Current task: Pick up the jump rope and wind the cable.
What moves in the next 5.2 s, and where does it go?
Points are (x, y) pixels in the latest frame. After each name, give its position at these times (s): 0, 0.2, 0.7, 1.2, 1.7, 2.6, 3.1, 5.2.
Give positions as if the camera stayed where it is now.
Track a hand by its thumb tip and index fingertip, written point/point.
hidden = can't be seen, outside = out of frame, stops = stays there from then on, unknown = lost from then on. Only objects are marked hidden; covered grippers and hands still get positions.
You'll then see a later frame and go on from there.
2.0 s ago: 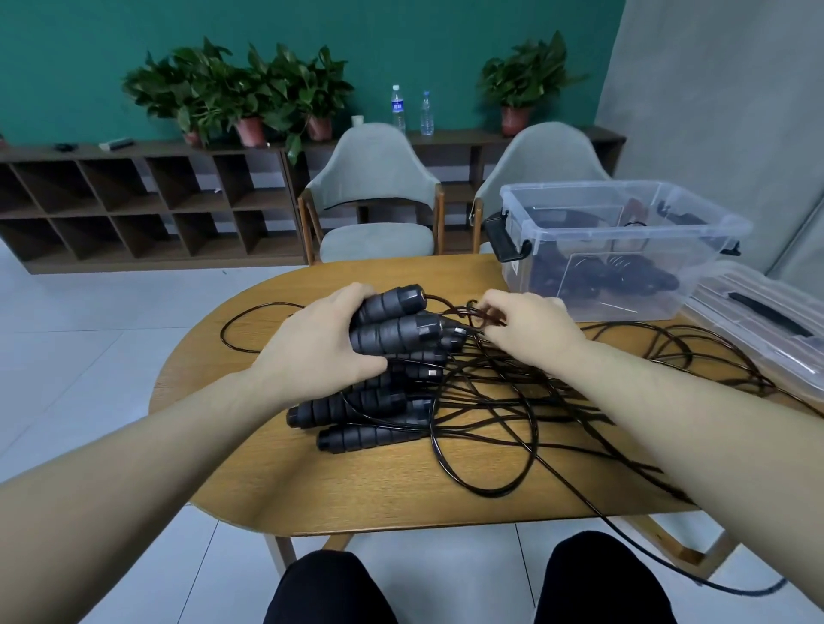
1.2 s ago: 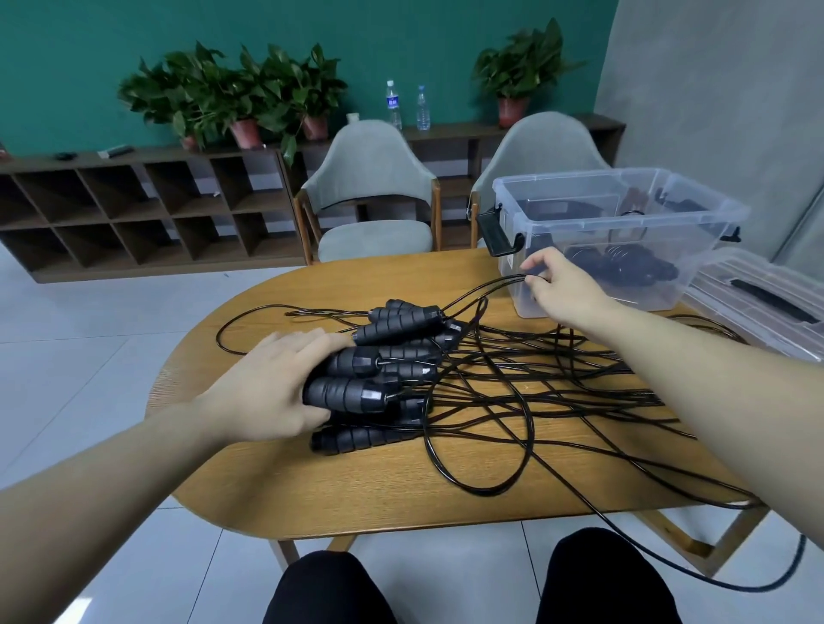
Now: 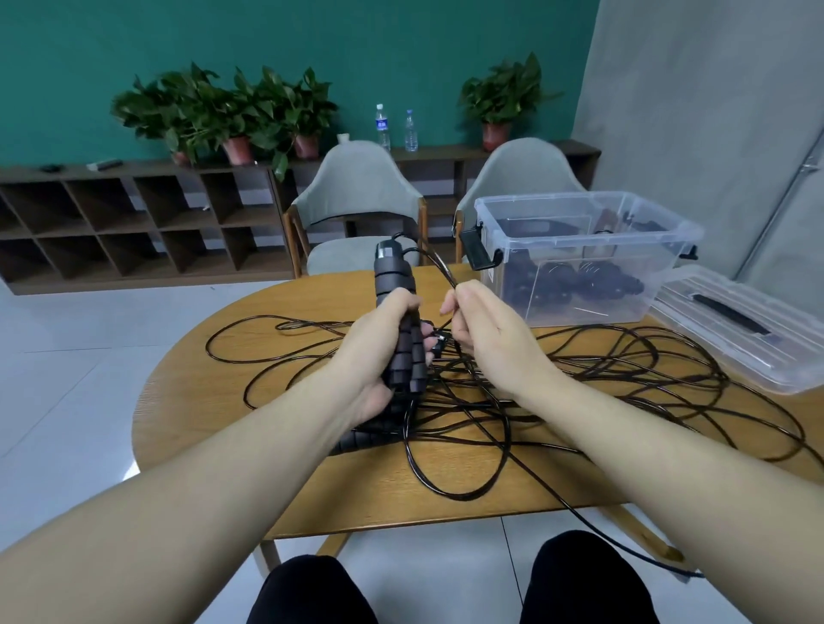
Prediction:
black jump rope with foam handles: (400, 315) (401, 316) (381, 299) (349, 296) (362, 352) (348, 364) (395, 369) hidden
left hand: (424, 300)/(426, 309) (425, 295)/(428, 314) (415, 304)/(402, 303) (371, 300)/(381, 299) (378, 361)/(393, 356) (368, 364)/(384, 367) (404, 415)/(443, 392) unknown
right hand: (460, 289)/(443, 316) (443, 307)/(440, 336) (401, 338)/(412, 353) (446, 376)/(454, 371) (453, 302)/(443, 323) (529, 432)/(546, 411) (561, 439)/(628, 469) unknown

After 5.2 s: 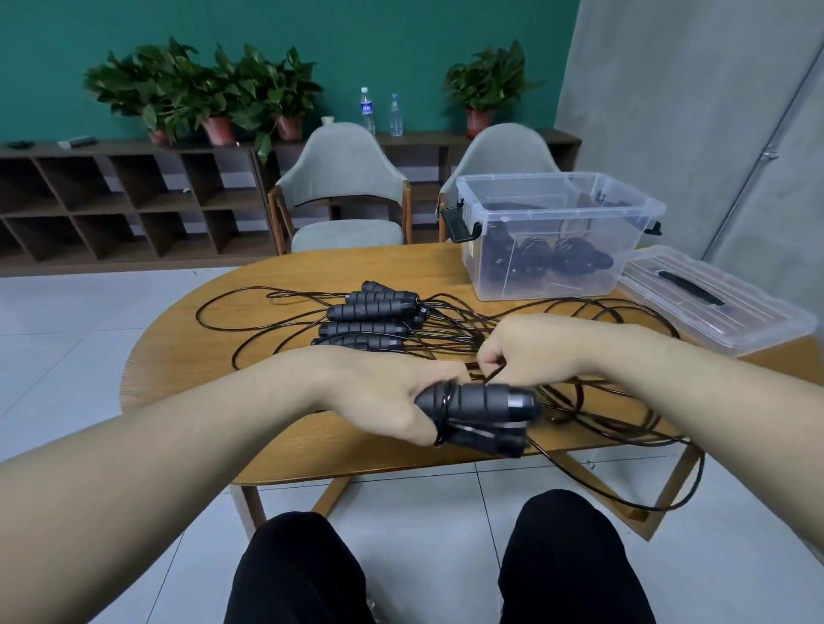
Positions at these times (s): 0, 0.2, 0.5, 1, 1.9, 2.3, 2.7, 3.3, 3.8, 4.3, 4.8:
black jump rope with foam handles: hidden (444, 415) (410, 357) (350, 282) (380, 366) (353, 298) (369, 287) (412, 406) (381, 352) (310, 275) (299, 263)

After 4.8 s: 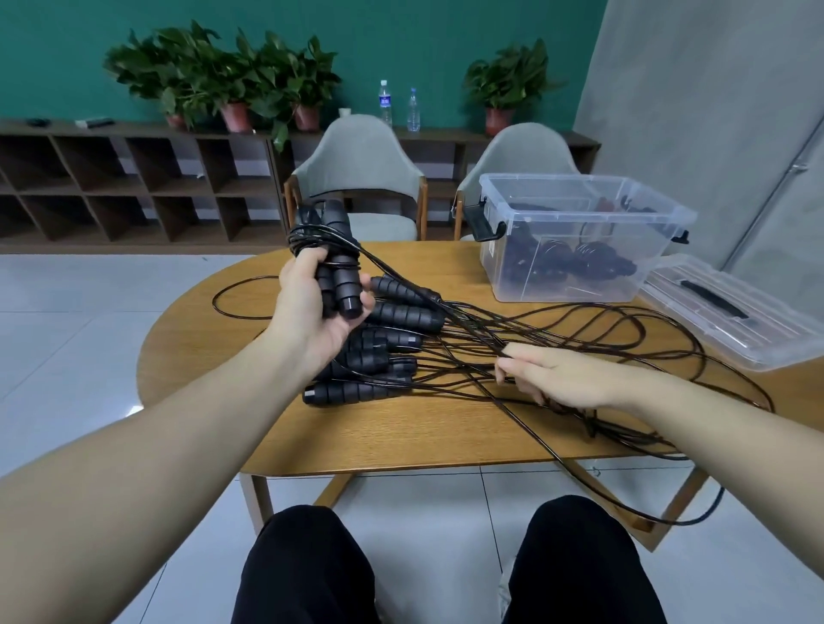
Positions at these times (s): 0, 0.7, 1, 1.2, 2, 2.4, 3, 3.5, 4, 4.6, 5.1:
black jump rope with foam handles: (327, 253) (429, 433) (427, 393) (430, 350) (454, 338) (464, 366) (472, 350) (479, 354) (482, 347) (498, 360) (497, 357)
left hand: (331, 251)/(341, 255) (418, 434)/(457, 412) (416, 397)/(424, 364) (427, 354)/(431, 293) (452, 351)/(455, 305) (486, 329)/(478, 345) (487, 354)/(467, 317) (490, 369)/(467, 324) (512, 367)/(479, 316) (506, 381)/(498, 333) (515, 379)/(503, 325)
right hand: (498, 358)/(498, 382) (493, 348)/(498, 368) (488, 314)/(504, 343) (493, 317)/(498, 353) (510, 335)/(518, 368) (504, 383)/(525, 386) (546, 368)/(532, 354) (552, 336)/(582, 300) (524, 327)/(534, 324) (541, 352)/(561, 340) (536, 352)/(544, 342)

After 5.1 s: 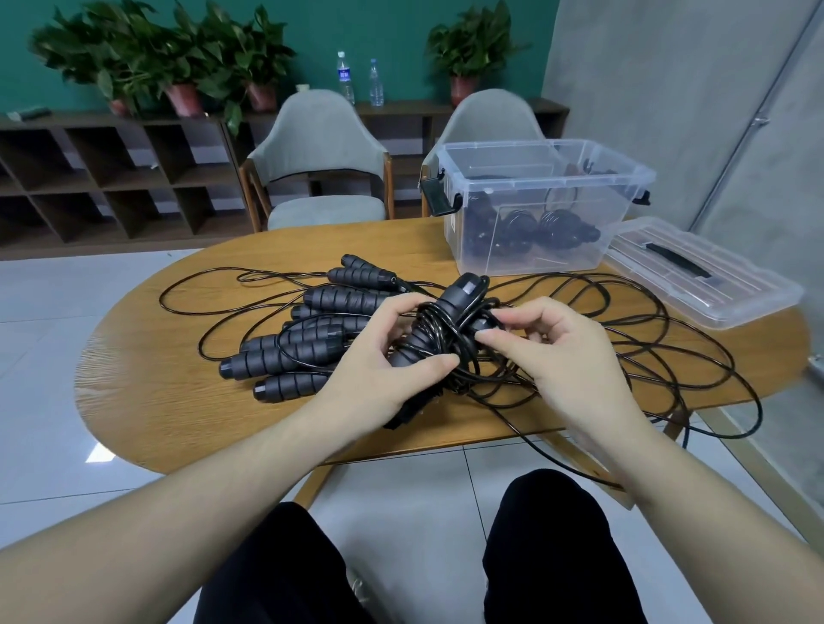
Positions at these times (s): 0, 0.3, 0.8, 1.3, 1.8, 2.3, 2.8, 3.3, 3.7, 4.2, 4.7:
black jump rope with foam handles: (440, 337) (443, 338) (450, 338) (450, 354) (447, 360) (439, 375) (450, 376) (470, 343) (451, 310) (450, 300) (469, 255)
left hand: (458, 360)/(445, 303) (448, 350)/(442, 296) (461, 350)/(466, 302) (459, 367)/(482, 328) (447, 373)/(477, 339) (435, 392)/(465, 358) (446, 403)/(463, 344) (468, 379)/(472, 310) (465, 335)/(444, 307) (481, 321)/(457, 271) (499, 230)/(468, 220)
right hand: (481, 329)/(488, 317) (483, 327)/(491, 317) (495, 322)/(506, 317) (495, 334)/(507, 331) (495, 350)/(507, 342) (479, 357)/(489, 349) (490, 354)/(486, 346) (486, 286)/(496, 282) (457, 279)/(468, 264) (467, 259)/(458, 256) (505, 221)/(503, 201)

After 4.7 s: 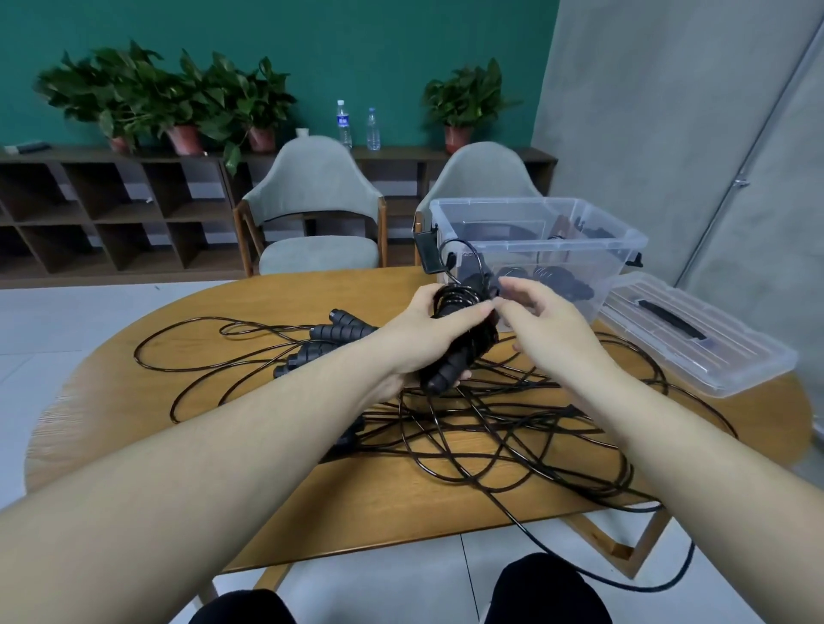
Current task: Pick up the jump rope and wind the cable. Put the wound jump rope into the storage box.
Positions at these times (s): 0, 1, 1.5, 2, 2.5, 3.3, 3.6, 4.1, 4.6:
black jump rope with foam handles: (461, 324) (533, 199) (491, 244) (486, 248) stops
black jump rope with foam handles: (337, 342) (337, 342) (337, 342) (337, 342) (337, 342) (357, 346) (362, 347) (359, 328) (362, 296)
left hand: (493, 306)/(460, 290) (494, 191)/(504, 198) (492, 212)/(500, 219) (480, 215)/(483, 223) (396, 324)/(400, 317) (351, 368)/(349, 323) (361, 367)/(362, 319) (361, 339)/(355, 303) (379, 324)/(367, 277)
right hand: (498, 294)/(496, 271) (526, 188)/(530, 193) (499, 251)/(498, 250) (493, 209)/(480, 208) (423, 280)/(414, 266) (370, 368)/(378, 313) (368, 358)/(376, 332) (375, 335)/(372, 303) (406, 303)/(408, 311)

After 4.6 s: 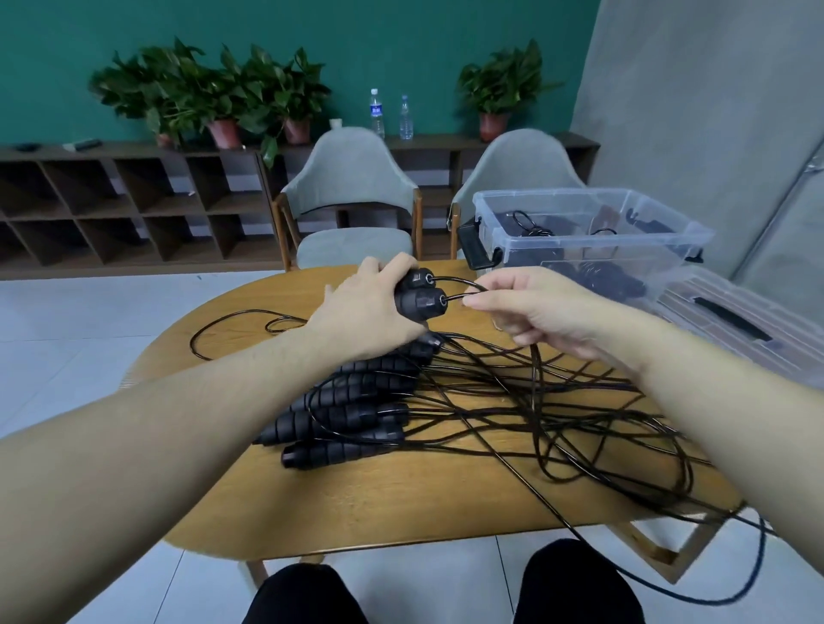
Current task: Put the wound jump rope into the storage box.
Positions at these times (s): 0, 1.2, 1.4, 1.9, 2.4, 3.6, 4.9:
black jump rope with foam handles: (412, 293) (456, 333) (458, 337) (453, 321) (404, 289) (431, 406) (373, 307)
left hand: (432, 323)/(419, 275) (492, 284)/(497, 331) (475, 297)/(500, 328) (509, 313)/(511, 333) (436, 306)/(443, 295) (423, 441)/(439, 432) (387, 322)/(361, 299)
right hand: (462, 303)/(464, 312) (553, 299)/(545, 340) (507, 327)/(505, 371) (482, 351)/(480, 367) (478, 389)/(508, 415) (497, 386)/(536, 402) (497, 405)/(511, 416)

